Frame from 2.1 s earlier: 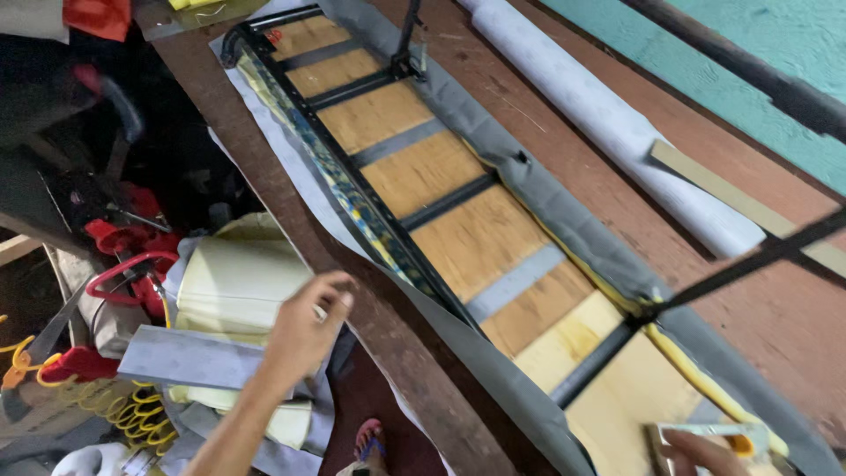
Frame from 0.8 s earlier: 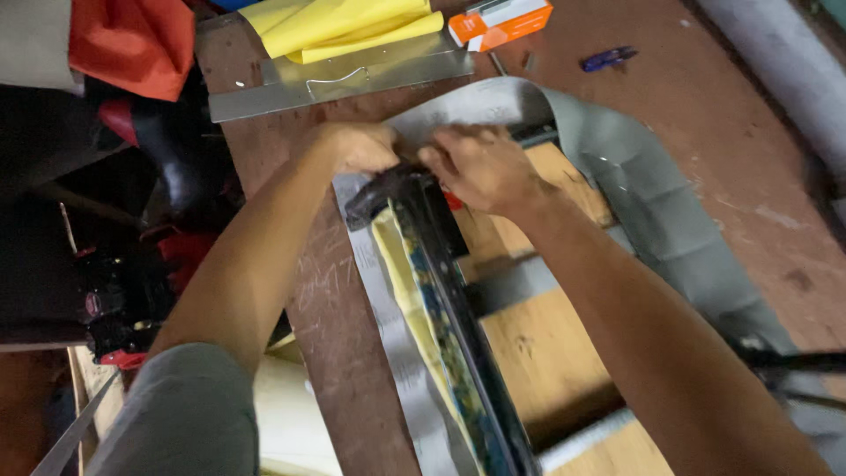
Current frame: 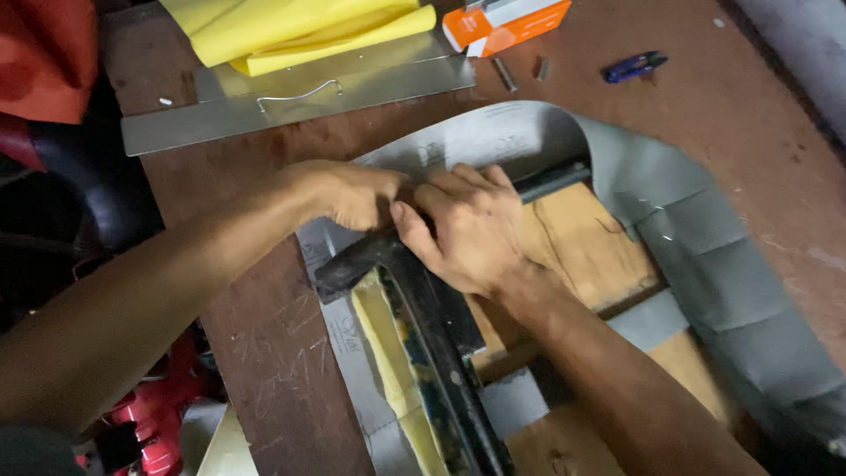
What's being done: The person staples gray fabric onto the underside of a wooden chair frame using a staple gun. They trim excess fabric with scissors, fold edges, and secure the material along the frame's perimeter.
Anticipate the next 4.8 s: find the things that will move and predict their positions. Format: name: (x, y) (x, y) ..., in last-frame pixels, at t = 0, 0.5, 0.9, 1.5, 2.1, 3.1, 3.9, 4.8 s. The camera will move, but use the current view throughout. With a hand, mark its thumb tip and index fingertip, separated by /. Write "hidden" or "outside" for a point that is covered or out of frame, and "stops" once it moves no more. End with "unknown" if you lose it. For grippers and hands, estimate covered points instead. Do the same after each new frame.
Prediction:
gray upholstery fabric: (350, 337) (347, 335) (350, 354) (330, 413) (381, 429) outside outside outside
wood and black metal seat frame: (568, 364) (563, 342) (573, 347) outside outside outside outside outside
left hand: (396, 228)/(403, 226) (397, 241)/(396, 240) (400, 248)/(395, 241) (373, 299)/(385, 301) (344, 273)/(334, 253) (433, 365)/(435, 337) outside outside
right hand: (397, 210)/(419, 212) (409, 208)/(438, 223) (420, 217)/(449, 236) (517, 378)/(515, 318) (441, 421)/(472, 359) outside outside outside

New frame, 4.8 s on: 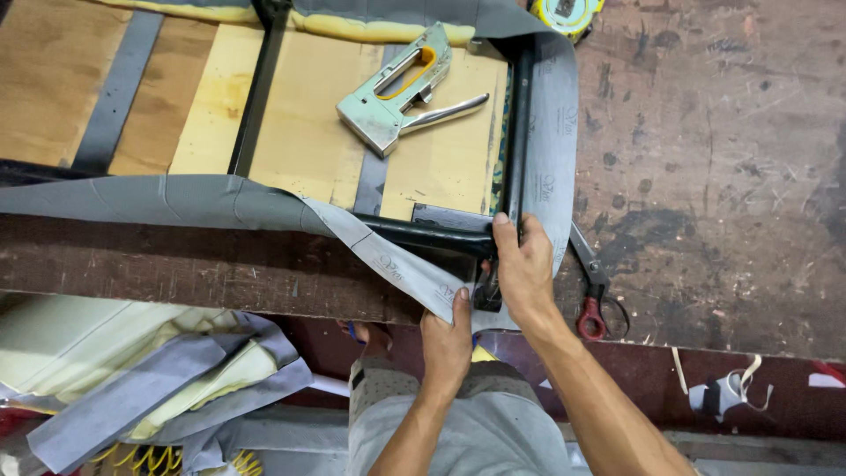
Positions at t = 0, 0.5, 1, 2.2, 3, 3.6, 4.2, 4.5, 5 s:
red-handled scissors: (594, 284) (594, 284) (594, 284) (594, 284) (594, 284) (567, 272) (575, 249) (596, 249) (558, 331)
left hand: (462, 291)/(469, 301) (469, 306)/(484, 305) (474, 311)/(490, 311) (484, 315)/(493, 325) (506, 335)/(500, 317) (466, 299)/(491, 322) (467, 294)/(490, 306) stops
right hand: (500, 215)/(494, 227) (502, 211)/(494, 229) (500, 212)/(493, 227) (506, 288)/(521, 263) (439, 280)/(435, 262) (545, 267)/(559, 241) (567, 252)/(581, 229) (593, 258)/(599, 245) (536, 315)/(539, 325)

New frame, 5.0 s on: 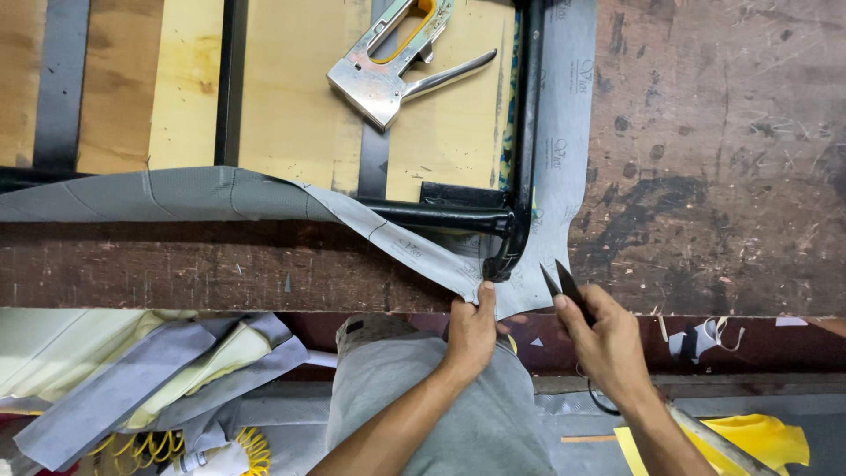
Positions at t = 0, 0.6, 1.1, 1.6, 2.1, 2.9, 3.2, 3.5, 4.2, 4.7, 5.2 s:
red-handled scissors: (576, 304) (540, 334) (532, 385) (458, 372) (408, 410) (416, 336) (426, 324) (431, 321) (437, 318) (443, 345) (520, 420)
left hand: (488, 281)/(508, 289) (492, 284)/(501, 289) (449, 272)/(445, 275) (447, 274)/(444, 274) (455, 270)/(453, 272) (455, 271)/(454, 280) (454, 273)/(450, 282) (454, 274)/(449, 275) (453, 276)/(449, 281) (451, 279)/(445, 291) (478, 347)/(473, 331)
right hand: (561, 300)/(563, 307) (534, 317)/(521, 321) (507, 437)/(510, 385) (495, 441)/(465, 395) (360, 467)/(367, 426) (373, 369)/(374, 350) (391, 354)/(383, 338) (396, 349)/(391, 332) (402, 345)/(396, 330) (421, 395)/(406, 371) outside/(510, 449)

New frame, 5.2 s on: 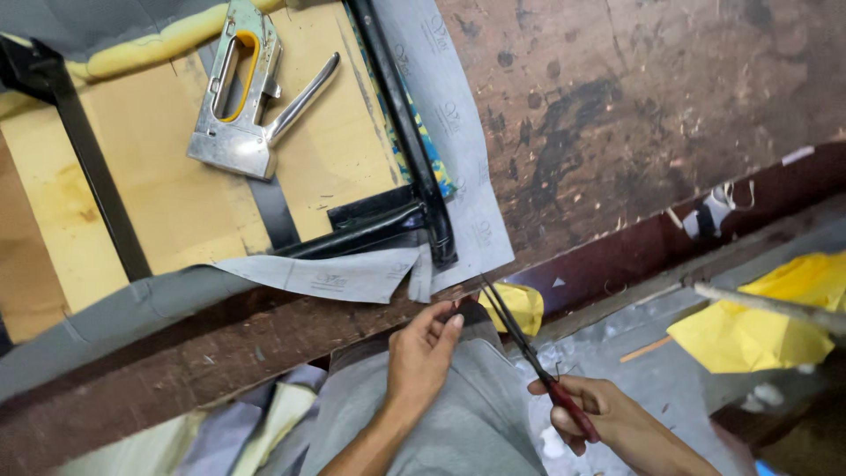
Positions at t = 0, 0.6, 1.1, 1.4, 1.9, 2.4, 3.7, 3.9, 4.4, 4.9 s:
red-handled scissors: (535, 364) (538, 321) (561, 302) (554, 289) (555, 292) (544, 293) (530, 278) (527, 273) (607, 175) (577, 140)
gray upholstery fabric: (178, 294) (178, 294) (182, 295) (191, 291) (189, 288) (185, 289) (183, 289) (178, 280) (167, 278) (178, 289)
left hand: (461, 317)/(454, 303) (473, 292)/(472, 291) (485, 267)/(496, 279) (488, 268)/(499, 280) (489, 270)/(499, 287) (491, 276)/(501, 292) (488, 280)/(498, 297) (487, 280)/(496, 294) (444, 294)/(418, 294) (420, 264)/(419, 248)
right hand: (552, 418)/(534, 395) (564, 369)/(536, 358) (592, 346)/(559, 336) (584, 326)/(555, 312) (584, 329)/(556, 321) (570, 332)/(543, 322) (550, 310)/(527, 298) (557, 302)/(535, 293) (622, 218)/(630, 196) (523, 249)/(518, 228)

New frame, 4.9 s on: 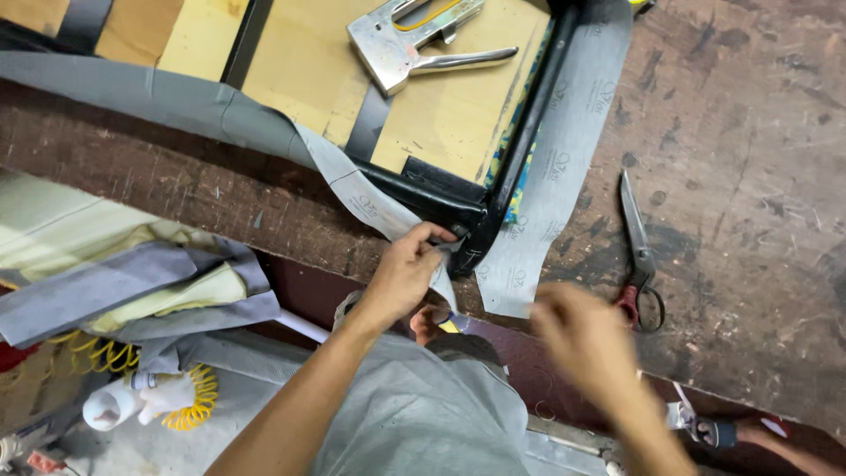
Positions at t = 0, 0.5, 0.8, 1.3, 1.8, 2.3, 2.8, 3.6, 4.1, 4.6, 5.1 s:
gray upholstery fabric: (251, 122) (250, 131) (242, 130) (245, 132) (248, 134) (243, 137) (246, 135) (246, 141) (237, 139) (241, 139) (245, 144)
left hand: (441, 256)/(451, 243) (431, 262)/(451, 227) (453, 248)/(447, 235) (462, 236)/(451, 237) (444, 253)/(443, 232) (462, 229)/(451, 247) (451, 256)/(445, 231) (462, 237)/(450, 239) (438, 254)/(454, 241) (454, 251)/(453, 252) (442, 285)/(430, 268)
right hand: (532, 310)/(541, 290) (478, 271)/(474, 273) (470, 276)/(486, 269) (461, 268)/(483, 245) (474, 254)/(476, 251) (499, 263)/(482, 242) (497, 237)/(491, 230) (501, 251)/(500, 243) (498, 253)/(498, 248) (493, 267)/(493, 249) (503, 244)/(499, 236)

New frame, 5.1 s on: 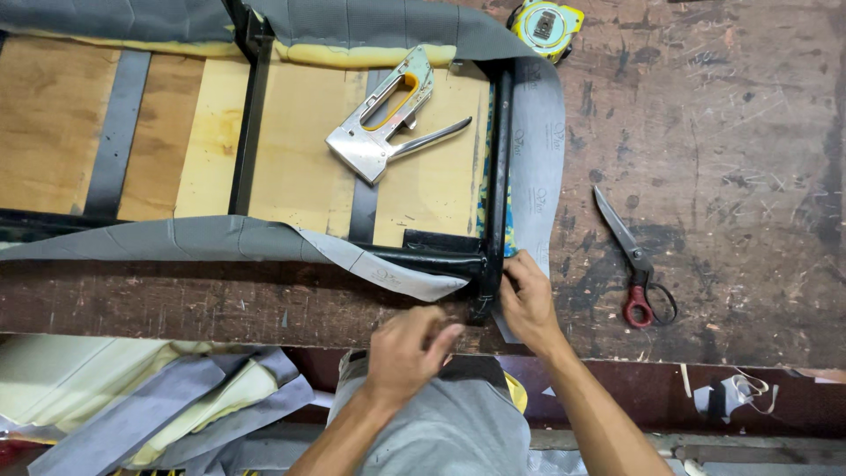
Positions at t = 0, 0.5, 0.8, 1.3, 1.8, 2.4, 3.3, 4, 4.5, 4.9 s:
left hand: (458, 323)/(444, 311) (436, 289)/(446, 310) (450, 271)/(463, 295) (436, 266)/(450, 290) (442, 245)/(448, 272) (435, 223)/(459, 240) (428, 231)/(455, 247) (430, 233)/(456, 251) (445, 237)/(448, 252) (442, 230)/(442, 248)
right hand: (502, 275)/(497, 269) (496, 279)/(495, 267) (501, 285)/(498, 263) (500, 290)/(511, 266) (465, 285)/(465, 276) (521, 293)/(542, 296) (530, 252)/(540, 243) (501, 224)/(524, 173) (462, 221)/(455, 197) (455, 271)/(449, 227)

